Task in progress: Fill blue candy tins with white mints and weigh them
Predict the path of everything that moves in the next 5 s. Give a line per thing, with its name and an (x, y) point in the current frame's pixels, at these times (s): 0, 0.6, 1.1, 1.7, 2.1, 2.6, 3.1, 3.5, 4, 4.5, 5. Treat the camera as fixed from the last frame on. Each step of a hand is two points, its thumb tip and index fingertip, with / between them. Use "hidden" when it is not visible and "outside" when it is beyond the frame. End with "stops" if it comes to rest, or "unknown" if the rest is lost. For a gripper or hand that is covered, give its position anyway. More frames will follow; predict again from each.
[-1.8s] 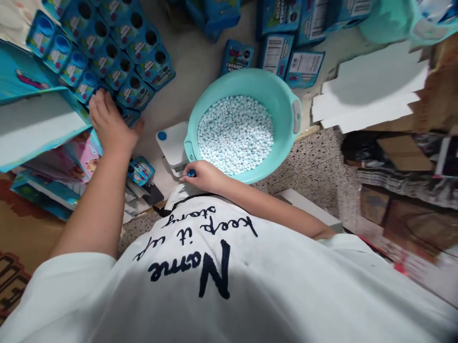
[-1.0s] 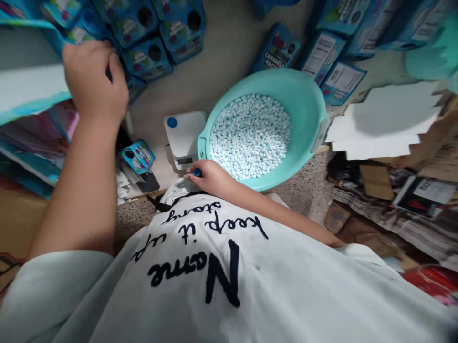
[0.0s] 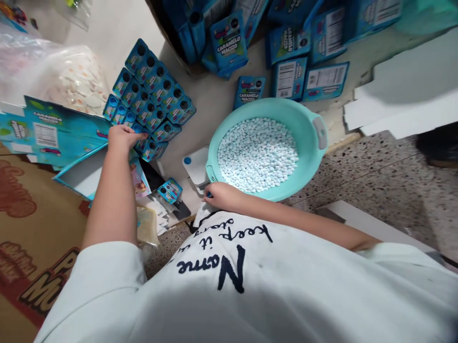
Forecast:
left hand: (146, 138)/(135, 137) (191, 164)/(189, 158) (153, 157)/(153, 155) (148, 152)/(147, 146) (151, 146)/(145, 144) (151, 149)/(143, 149) (209, 189)/(204, 190) (187, 181)/(188, 182) (125, 84)/(131, 88) (139, 84)/(137, 82) (144, 83)/(136, 85)
right hand: (204, 201)/(206, 201) (204, 200)/(207, 201) (203, 199)/(206, 200) (204, 198)/(206, 199) (204, 197)/(207, 200) (203, 197)/(206, 198) (206, 199)/(204, 196) (206, 198)/(203, 190) stops

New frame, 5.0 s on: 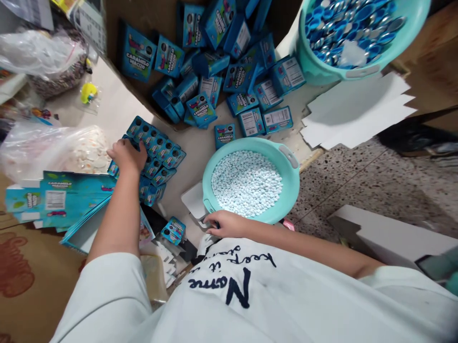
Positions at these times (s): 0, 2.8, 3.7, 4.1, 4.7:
handful of shiny blue caps: (214, 224) (170, 287) (153, 290) (160, 279) (162, 281)
left hand: (140, 143)/(134, 145) (161, 280)/(162, 281) (153, 287)/(146, 279) (158, 275)/(153, 268) (160, 274)/(161, 266)
right hand: (207, 232)/(202, 226) (144, 319)/(149, 291) (143, 165)/(143, 157) (136, 152)/(138, 153) (129, 152)/(139, 150)

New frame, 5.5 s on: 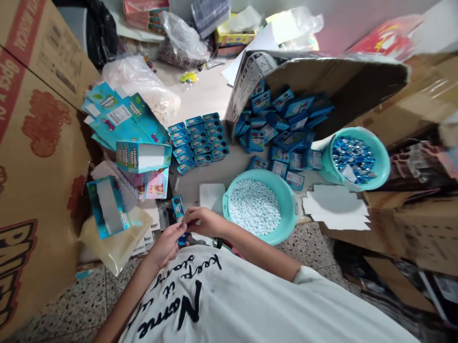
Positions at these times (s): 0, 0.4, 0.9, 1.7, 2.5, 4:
handful of shiny blue caps: (183, 238) (174, 226) (164, 216) (169, 222) (175, 230) (175, 222)
left hand: (191, 225)/(191, 224) (179, 215)/(181, 214) (167, 203)/(169, 206) (175, 215)/(177, 216) (178, 227)/(179, 234) (178, 218)/(180, 228)
right hand: (183, 229)/(181, 228) (175, 204)/(176, 208) (175, 185)/(171, 187) (202, 133)/(205, 132) (203, 138)/(206, 135) (186, 165)/(186, 164)

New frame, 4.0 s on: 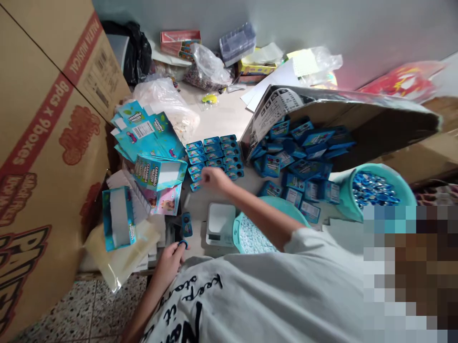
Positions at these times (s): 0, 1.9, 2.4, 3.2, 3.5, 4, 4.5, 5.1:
handful of shiny blue caps: (182, 245) (180, 250) (190, 259) (179, 262) (179, 255) (190, 253) (181, 268) (181, 277)
left hand: (187, 242)/(187, 252) (187, 249)/(187, 247) (184, 234)/(195, 240) (182, 264)/(182, 247) (186, 257)/(181, 245) (193, 261)/(190, 243) (187, 272)/(186, 254) (184, 278)/(184, 260)
right hand: (200, 185)/(200, 183) (213, 152)/(217, 151) (187, 257)/(184, 239) (221, 176)/(217, 175) (220, 174)/(216, 172) (222, 169)/(215, 176) (216, 178)/(219, 171) (219, 178)/(219, 171)

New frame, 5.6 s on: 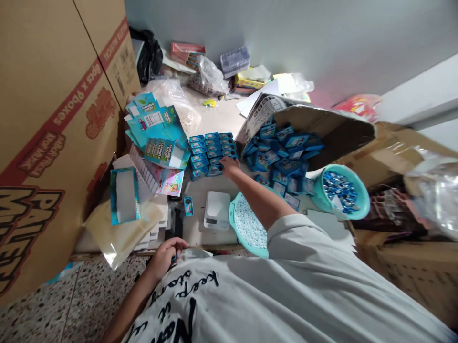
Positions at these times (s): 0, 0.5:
left hand: (177, 251)/(187, 247) (221, 165)/(221, 168)

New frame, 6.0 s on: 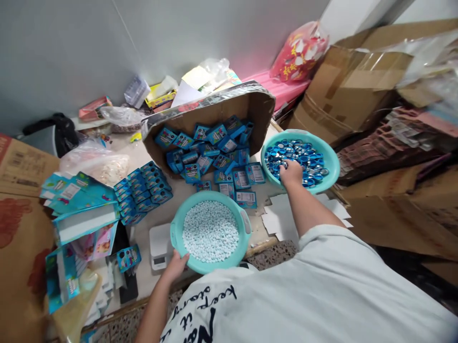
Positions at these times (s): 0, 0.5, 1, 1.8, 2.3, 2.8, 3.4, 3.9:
handful of shiny blue caps: (284, 165) (182, 223) (176, 219) (233, 228) (254, 234) (251, 234) (196, 223) (255, 241)
left hand: (189, 251)/(188, 250) (175, 229)/(177, 222) (167, 220)/(173, 219) (148, 167)/(147, 168) (155, 152)/(152, 151) (154, 154)/(151, 154) (191, 224)/(194, 222) (152, 163)/(149, 162)
right hand: (280, 165)/(279, 160) (178, 219)/(182, 215) (170, 220)/(170, 213) (230, 224)/(227, 221) (251, 231)/(251, 229) (248, 231)/(247, 227) (194, 224)/(192, 222) (247, 231)/(244, 228)

